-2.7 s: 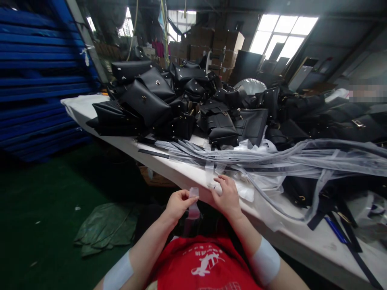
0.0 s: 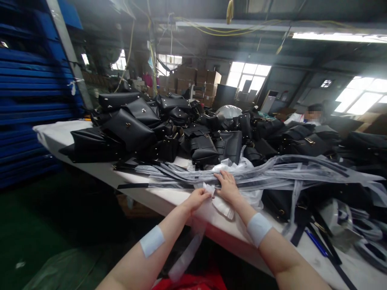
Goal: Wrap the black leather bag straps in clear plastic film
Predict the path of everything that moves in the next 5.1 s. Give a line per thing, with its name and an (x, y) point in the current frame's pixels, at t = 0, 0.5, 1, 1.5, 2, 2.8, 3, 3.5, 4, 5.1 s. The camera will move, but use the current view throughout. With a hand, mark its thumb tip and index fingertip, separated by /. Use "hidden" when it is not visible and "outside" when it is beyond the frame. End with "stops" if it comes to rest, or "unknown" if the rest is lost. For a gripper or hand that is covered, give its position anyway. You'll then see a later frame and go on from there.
clear plastic film sleeve: (196, 234) (192, 232) (153, 243) (181, 245) (173, 248) (175, 242) (178, 235) (183, 255) (179, 244) (175, 243)
left hand: (214, 194)/(212, 198) (191, 203)/(187, 212) (154, 245)/(153, 243) (184, 236)/(180, 244) (172, 234)/(174, 231) (178, 259)/(175, 266) (180, 266)/(170, 272) (163, 232)/(162, 227) (172, 238)/(181, 233) (179, 232)/(176, 233)
right hand: (216, 189)/(215, 175) (216, 186)/(216, 171) (217, 179)/(218, 165) (196, 217)/(197, 229) (186, 222)/(178, 232) (182, 222)/(173, 226) (183, 222)/(180, 227) (187, 232)/(187, 241) (184, 236)/(182, 245) (175, 246)/(174, 256)

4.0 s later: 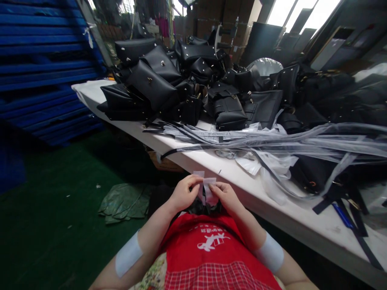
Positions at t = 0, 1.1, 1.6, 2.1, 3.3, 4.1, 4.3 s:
clear plastic film sleeve: (204, 191) (201, 190) (194, 182) (186, 168) (181, 143) (180, 142) (178, 163)
pair of black leather straps: hidden hidden hidden hidden (223, 123) (296, 126) (234, 152)
left hand: (199, 186)/(206, 183) (205, 182)/(202, 183) (200, 177)/(195, 184) (187, 163)/(185, 171) (179, 137)/(181, 138) (180, 136)/(181, 138) (178, 149)/(178, 150)
right hand: (209, 186)/(207, 192) (201, 192)/(200, 198) (208, 167)/(206, 170) (217, 124)/(215, 123) (218, 118)/(221, 118) (311, 125)/(298, 136) (241, 175)/(238, 178)

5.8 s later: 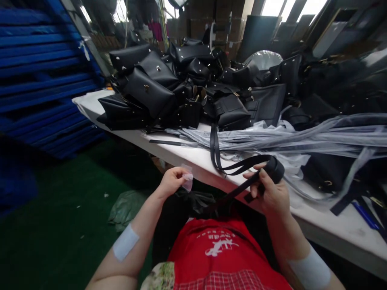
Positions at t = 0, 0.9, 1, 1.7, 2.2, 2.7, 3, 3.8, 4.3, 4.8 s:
clear plastic film sleeve: (187, 180) (205, 213) (207, 211) (210, 215) (208, 207) (212, 213) (211, 209) (213, 206) (213, 205) (214, 212)
pair of black leather straps: (263, 164) (256, 169) (254, 169) (242, 173) (214, 167) (225, 179) (227, 173) stops
left hand: (190, 176)/(190, 177) (212, 214)/(207, 219) (215, 213)/(211, 218) (220, 212)/(217, 216) (209, 204)/(208, 212) (213, 216)/(215, 224) (211, 208)/(211, 214) (211, 209)/(214, 214) (210, 209)/(212, 214) (211, 217)/(211, 224)
right hand: (261, 170)/(255, 168) (251, 178)/(246, 175) (247, 178)/(242, 175) (225, 191)/(220, 188) (217, 194)/(215, 194) (276, 166)/(242, 179) (252, 177)/(237, 191) (250, 176)/(238, 187) (256, 173)/(241, 181) (260, 179)/(241, 182)

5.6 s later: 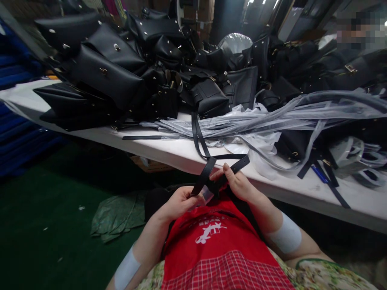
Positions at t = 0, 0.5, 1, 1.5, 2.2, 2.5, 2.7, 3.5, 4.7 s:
clear plastic film sleeve: (206, 195) (198, 207) (196, 211) (193, 207) (191, 211) (192, 206) (192, 205) (195, 199) (196, 201)
pair of black leather straps: (213, 160) (214, 159) (213, 158) (204, 158) (215, 152) (207, 152) (198, 155) (197, 148) (199, 158)
left hand: (203, 198)/(204, 204) (208, 191)/(207, 200) (202, 197)/(204, 204) (196, 192)/(201, 198) (190, 207)/(197, 213) (192, 191)/(201, 195) (192, 186)/(201, 194) (191, 188)/(200, 189) (190, 187)/(194, 183)
right hand: (224, 166)/(211, 180) (204, 184)/(195, 177) (203, 161)/(195, 168) (199, 154)/(195, 155) (206, 163)/(201, 156) (191, 168)/(183, 167) (189, 171)/(182, 170) (193, 160)/(186, 164) (197, 175)/(183, 178)

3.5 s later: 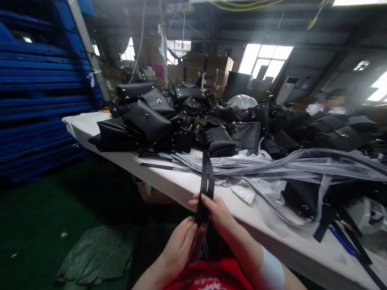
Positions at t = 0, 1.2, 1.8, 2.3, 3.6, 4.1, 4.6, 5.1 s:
clear plastic film sleeve: (198, 242) (198, 244) (203, 251) (205, 245) (225, 191) (239, 183) (257, 185) (265, 173)
pair of black leather straps: (207, 185) (208, 196) (210, 199) (213, 200) (254, 137) (261, 135) (270, 136) (277, 138)
left hand: (197, 227)/(205, 230) (196, 225)/(199, 222) (204, 228)/(208, 241) (205, 220)/(211, 228) (250, 143)/(244, 157) (292, 96)/(269, 127) (336, 39)/(293, 100) outside/(325, 67)
right hand: (203, 197)/(195, 199) (205, 212)/(190, 214) (209, 198)/(199, 197) (213, 194)/(203, 195) (279, 71)/(258, 86) (319, 15)/(289, 45) outside/(293, 21) unknown

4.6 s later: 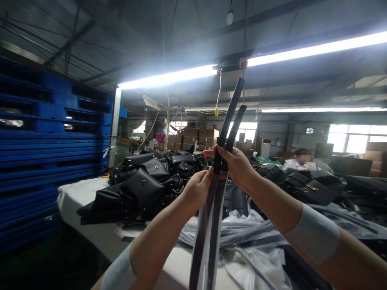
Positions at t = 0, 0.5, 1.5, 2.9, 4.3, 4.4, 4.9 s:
clear plastic film sleeve: (209, 238) (211, 228) (211, 206) (227, 211) (242, 223) (240, 223) (230, 224)
pair of black leather straps: (214, 201) (215, 203) (213, 194) (227, 211) (242, 223) (240, 223) (230, 224)
left hand: (219, 165)/(226, 179) (223, 151)/(230, 166) (228, 120)/(232, 137) unknown
right hand: (215, 145)/(214, 150) (220, 127)/(218, 134) (224, 112)/(220, 117) (310, 262)/(289, 252) (303, 215)/(305, 204) (289, 213)/(289, 203) (211, 231)/(208, 224)

